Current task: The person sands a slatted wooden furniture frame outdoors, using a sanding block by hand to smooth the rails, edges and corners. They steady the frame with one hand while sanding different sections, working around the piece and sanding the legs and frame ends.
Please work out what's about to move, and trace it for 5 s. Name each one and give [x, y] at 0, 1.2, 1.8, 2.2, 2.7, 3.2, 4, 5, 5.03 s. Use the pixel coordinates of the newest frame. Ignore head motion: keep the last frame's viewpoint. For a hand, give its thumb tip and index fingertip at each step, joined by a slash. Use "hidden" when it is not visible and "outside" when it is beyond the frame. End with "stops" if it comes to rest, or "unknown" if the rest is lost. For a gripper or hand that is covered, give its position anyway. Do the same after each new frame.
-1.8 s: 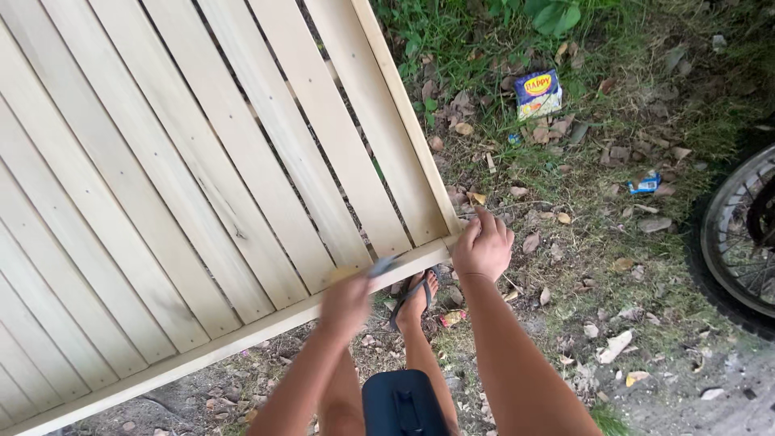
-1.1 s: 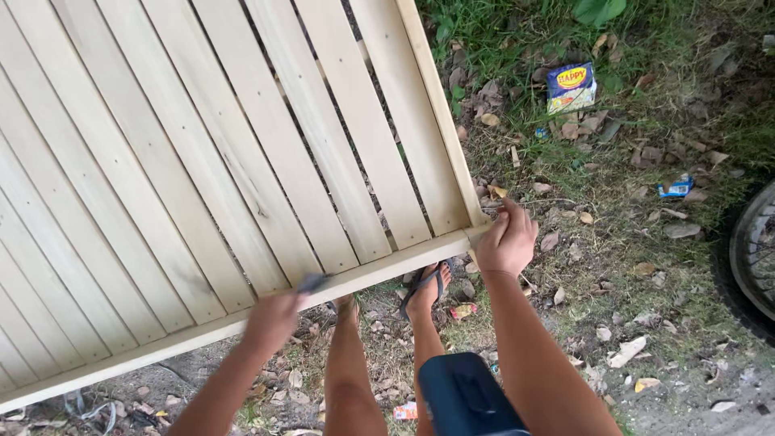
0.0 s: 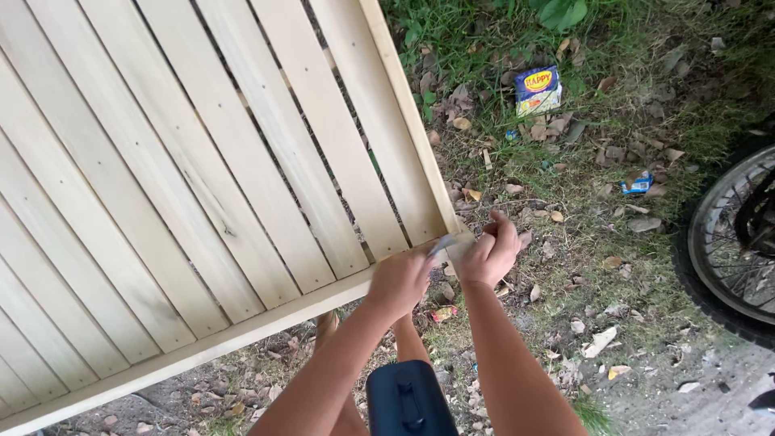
folded sandpaper sheet, tan with a dark side: [436, 247] [435, 241] [392, 162] [394, 193] [377, 121] [283, 305] [255, 302] [385, 185] [384, 182]
left hand: [439, 257]/[447, 236] [423, 250]/[438, 229] [378, 183]/[410, 169] [378, 193]/[417, 186] [382, 156]/[408, 133] [282, 329]/[303, 301] [268, 311]/[277, 280] [322, 285]/[317, 275] [316, 292]/[312, 281]
right hand: [491, 235]/[491, 215] [462, 232]/[469, 219] [452, 236]/[461, 221] [451, 238]/[460, 220] [460, 235]/[467, 220] [477, 225]/[481, 212] [536, 165]/[538, 157] [371, 198]/[373, 170] [372, 196]/[377, 167]

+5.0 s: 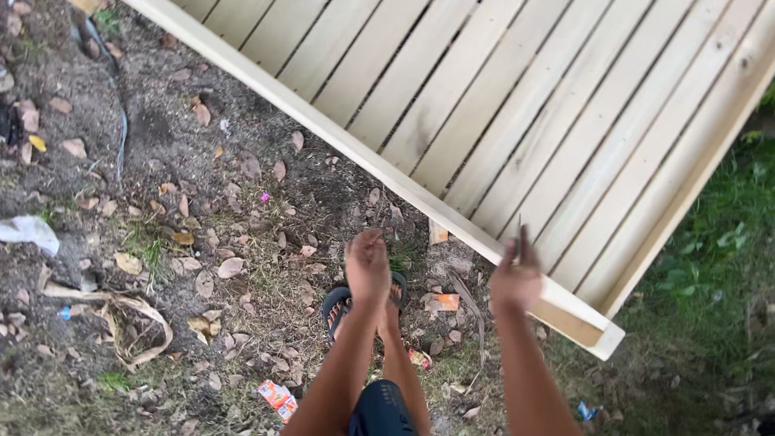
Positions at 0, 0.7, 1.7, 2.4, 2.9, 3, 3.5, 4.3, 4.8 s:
folded sandpaper sheet, tan with a dark side: [523, 242] [358, 109] outside outside outside outside [175, 4] outside [205, 23]
left hand: [378, 242]/[380, 233] [329, 241]/[328, 234] [274, 149]/[272, 144] [180, 44]/[180, 35] outside outside outside/[189, 2] outside [194, 13]/[205, 12]
right hand: [513, 241]/[524, 230] [345, 153]/[342, 91] [243, 54]/outside [163, 13]/outside outside outside outside outside outside

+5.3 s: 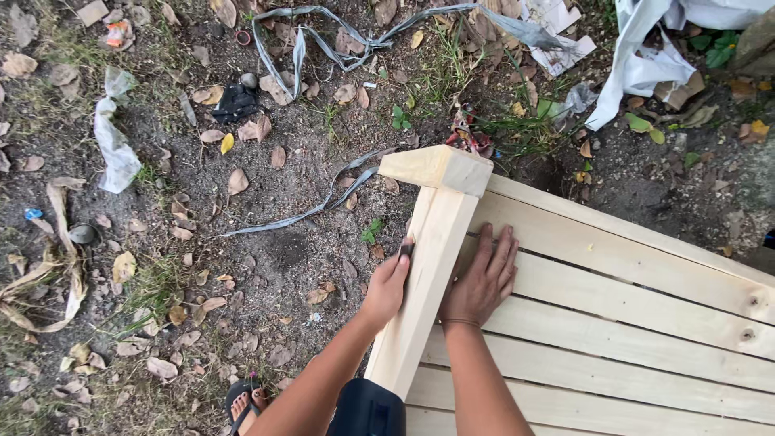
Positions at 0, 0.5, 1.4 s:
folded sandpaper sheet, tan with a dark side: [406, 252] [410, 205] [415, 195]
left hand: [409, 246]/[420, 244] [414, 202]/[420, 212] [417, 204]/[421, 211]

